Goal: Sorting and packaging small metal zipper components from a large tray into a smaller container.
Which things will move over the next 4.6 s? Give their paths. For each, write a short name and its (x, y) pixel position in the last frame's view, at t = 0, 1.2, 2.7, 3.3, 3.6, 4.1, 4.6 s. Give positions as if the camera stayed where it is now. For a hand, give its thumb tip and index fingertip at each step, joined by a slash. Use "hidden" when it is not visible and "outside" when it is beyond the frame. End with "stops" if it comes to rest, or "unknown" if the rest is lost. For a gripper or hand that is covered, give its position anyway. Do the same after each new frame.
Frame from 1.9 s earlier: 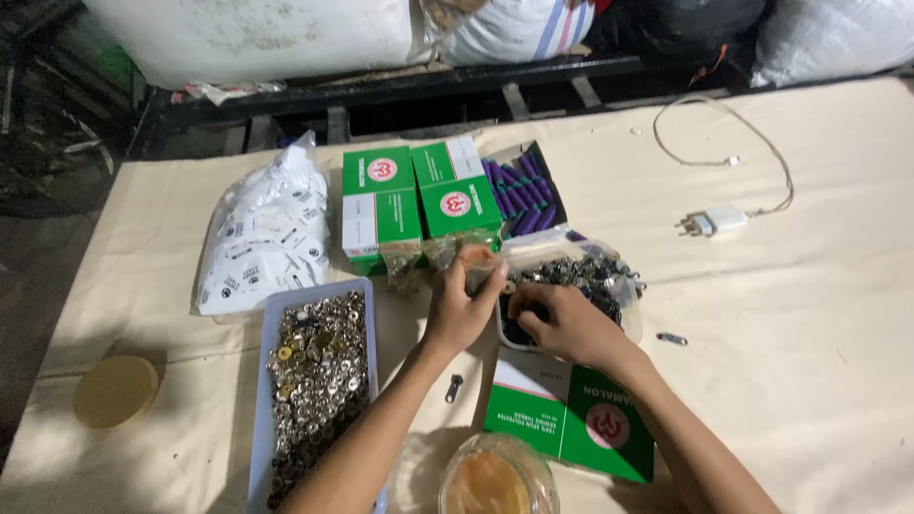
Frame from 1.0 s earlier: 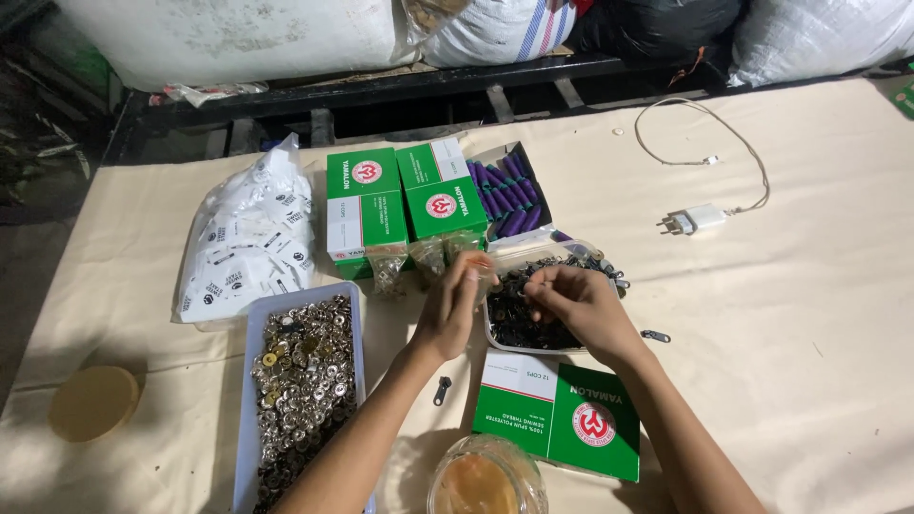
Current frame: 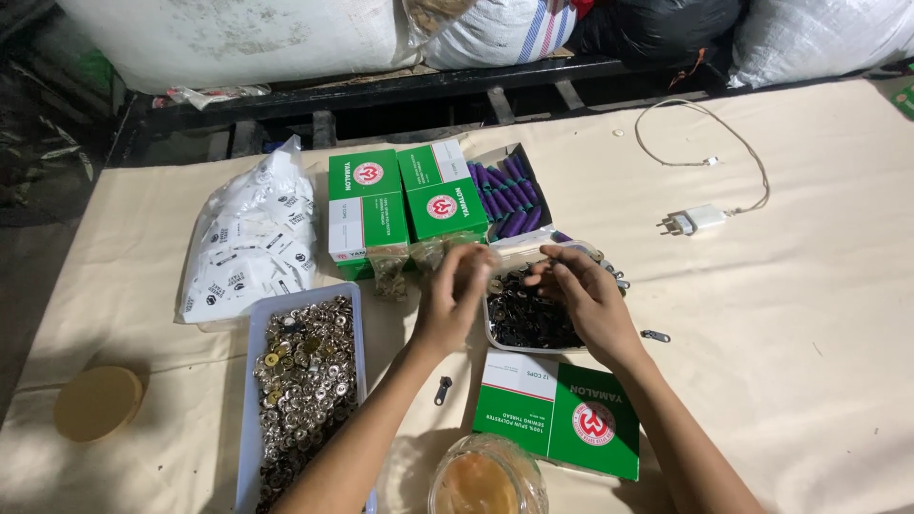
small clear plastic bag: (471, 271) (468, 273) (496, 289) (499, 291) (495, 293) (504, 314) (502, 306)
left hand: (486, 267)/(488, 251) (475, 258)/(487, 249) (507, 298)/(514, 264) (515, 297)/(518, 260) (525, 307)/(513, 263) (531, 317)/(502, 301) (510, 308)/(510, 273)
right hand: (557, 270)/(539, 249) (546, 271)/(540, 258) (542, 281)/(536, 281) (537, 285)/(533, 281) (560, 265)/(557, 260) (550, 279)/(553, 272) (534, 302)/(523, 297)

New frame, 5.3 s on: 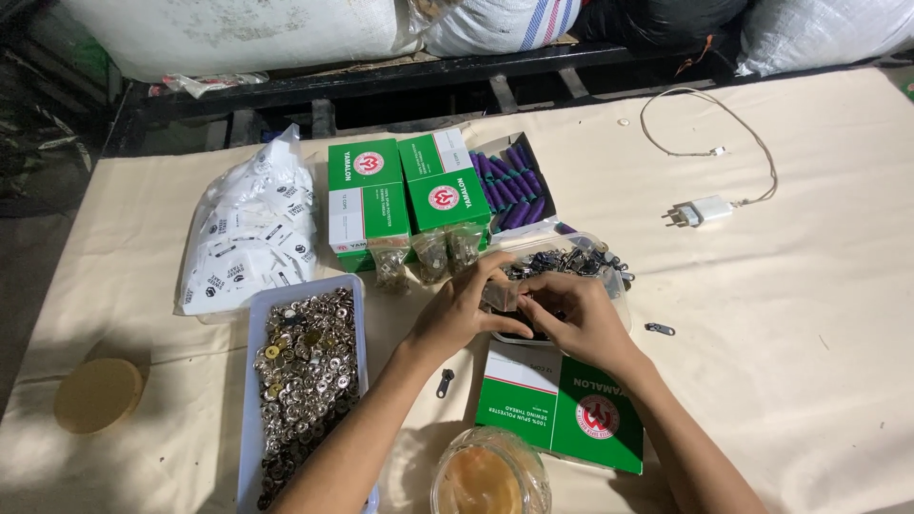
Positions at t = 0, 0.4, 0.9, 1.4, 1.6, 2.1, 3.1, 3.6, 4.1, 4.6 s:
small clear plastic bag: (500, 296) (495, 298) (501, 304) (484, 290) (490, 303) (498, 306) (513, 324) (515, 308) (527, 268) (542, 258)
left hand: (525, 327)/(513, 259) (530, 328)/(518, 269) (527, 326)/(532, 286) (521, 310)/(492, 283) (528, 329)/(483, 301) (510, 316)/(512, 284) (553, 350)/(522, 311) (530, 320)/(531, 283) (514, 292)/(510, 258) (515, 298)/(512, 264)
right hand: (521, 299)/(510, 291) (522, 299)/(511, 301) (515, 314)/(512, 303) (521, 277)/(522, 272) (538, 282)/(534, 274) (512, 314)/(504, 305) (513, 326)/(507, 291) (524, 301)/(521, 274) (554, 277)/(545, 254) (581, 254)/(586, 234)

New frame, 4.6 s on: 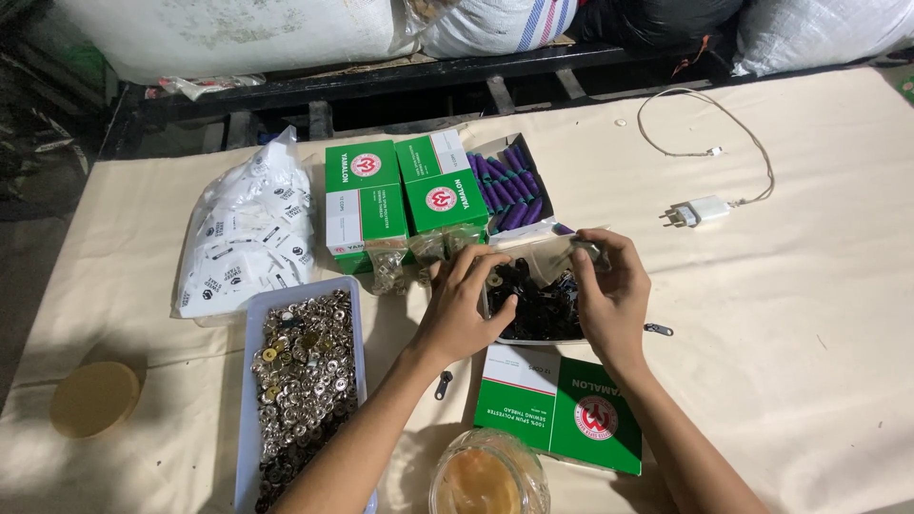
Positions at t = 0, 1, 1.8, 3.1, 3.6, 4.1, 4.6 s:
small clear plastic bag: (540, 258) (539, 267) (465, 254) (486, 270) (501, 286) (507, 291) (482, 274)
left hand: (513, 299)/(509, 264) (514, 300)/(510, 251) (472, 246)/(493, 250) (515, 286)/(501, 237) (527, 302)/(524, 253) (530, 308)/(519, 261) (518, 281)/(504, 246)
right hand: (579, 254)/(583, 234) (560, 258)/(564, 232) (553, 272)/(547, 260) (554, 253)/(547, 241) (543, 271)/(541, 258) (540, 277)/(543, 264) (559, 255)/(562, 245)

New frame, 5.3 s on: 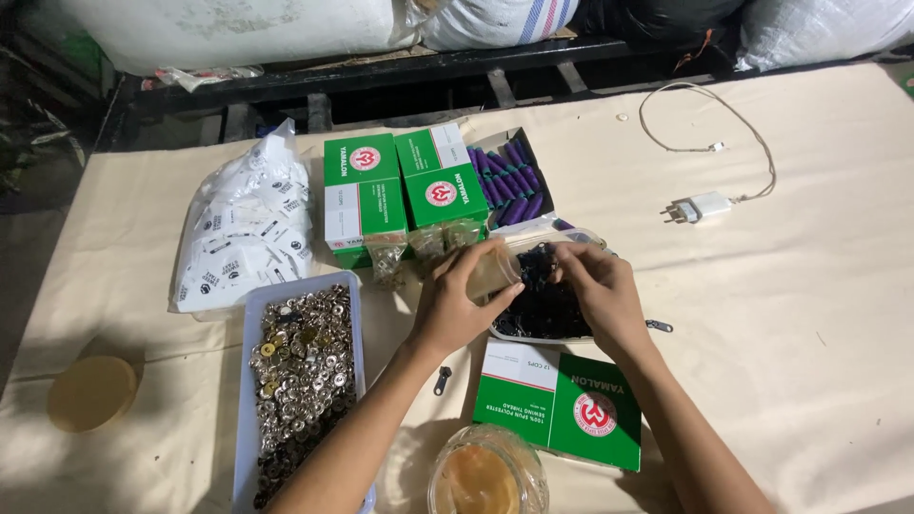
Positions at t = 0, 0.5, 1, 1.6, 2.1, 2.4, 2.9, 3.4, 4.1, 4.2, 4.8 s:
small clear plastic bag: (493, 271) (474, 261) (479, 263) (500, 280) (474, 261) (489, 270) (481, 268) (499, 278) (486, 268) (470, 258) (453, 255)
left hand: (517, 288)/(505, 239) (497, 257)/(495, 237) (509, 266)/(491, 233) (528, 292)/(517, 251) (493, 257)/(490, 236) (517, 276)/(501, 242) (504, 263)/(500, 238) (528, 292)/(515, 250) (506, 267)/(497, 238) (488, 252)/(486, 231) (446, 233)/(466, 225)
right hand: (557, 248)/(548, 251) (556, 264)/(547, 250) (541, 268)/(536, 262) (535, 271)/(522, 264) (534, 284)/(529, 270) (534, 286)/(532, 274) (537, 281)/(532, 276) (544, 274)/(546, 264) (533, 272)/(531, 255) (544, 265)/(541, 252) (536, 271)/(528, 264)

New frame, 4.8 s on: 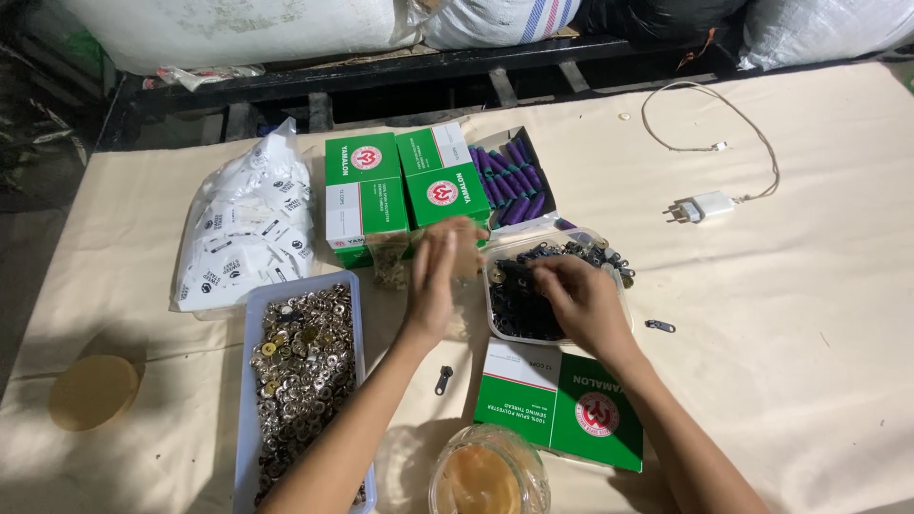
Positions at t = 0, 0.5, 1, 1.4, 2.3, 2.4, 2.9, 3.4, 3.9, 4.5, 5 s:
small clear plastic bag: (454, 254) (496, 282) (494, 280) (450, 257) (451, 251) (448, 247) (473, 259) (492, 272) (496, 271) (449, 258) (456, 253)
left hand: (447, 232)/(467, 223) (524, 292)/(513, 247) (515, 297)/(509, 244) (440, 233)/(441, 225) (463, 236)/(476, 255) (468, 237)/(470, 240) (504, 265)/(494, 226) (518, 290)/(502, 239) (519, 289)/(498, 239) (444, 230)/(441, 226) (483, 245)/(463, 233)
right hand: (537, 270)/(529, 263) (542, 276)/(540, 257) (525, 289)/(538, 258) (580, 250)/(566, 239) (548, 257)/(539, 254) (545, 255)/(539, 246) (527, 264)/(519, 248) (523, 268)/(516, 244) (522, 271)/(517, 244) (525, 276)/(517, 256) (546, 251)/(539, 246)

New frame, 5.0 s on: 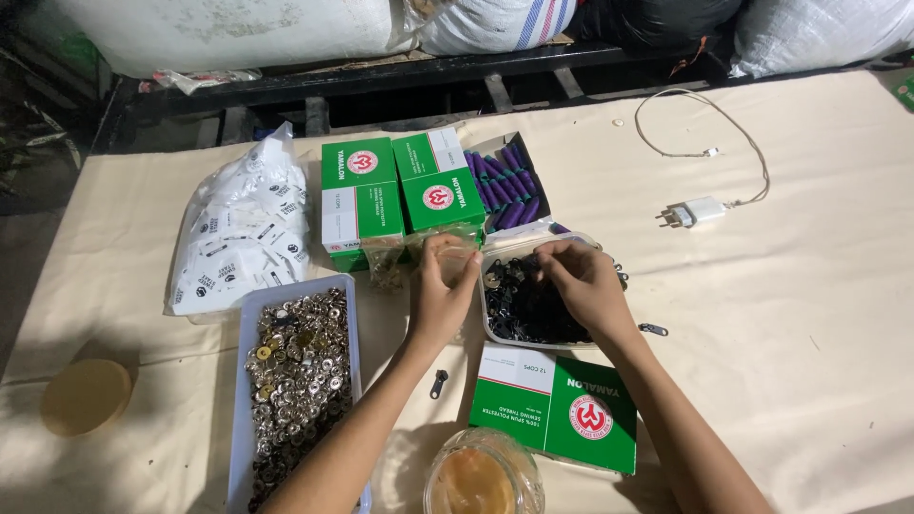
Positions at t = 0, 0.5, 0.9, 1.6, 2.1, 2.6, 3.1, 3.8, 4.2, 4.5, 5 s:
small clear plastic bag: (451, 258) (488, 275) (465, 262) (443, 260) (446, 256) (455, 262) (459, 265) (460, 280) (475, 286) (482, 289) (484, 290)
left hand: (478, 251)/(459, 239) (506, 279)/(504, 243) (493, 261)/(484, 244) (451, 242)/(445, 239) (468, 248)/(443, 234) (482, 259)/(462, 243) (481, 264)/(464, 242) (482, 271)/(476, 282) (488, 288)/(492, 279) (512, 290)/(504, 272) (504, 295)/(508, 276)
right hand: (540, 257)/(534, 252) (531, 268)/(539, 250) (543, 251)/(527, 240) (499, 318)/(508, 265) (533, 280)/(524, 254) (538, 266)/(530, 253) (545, 262)/(533, 248) (521, 288)/(519, 278) (534, 266)/(534, 266) (526, 273)/(519, 272) (512, 283)/(499, 281)

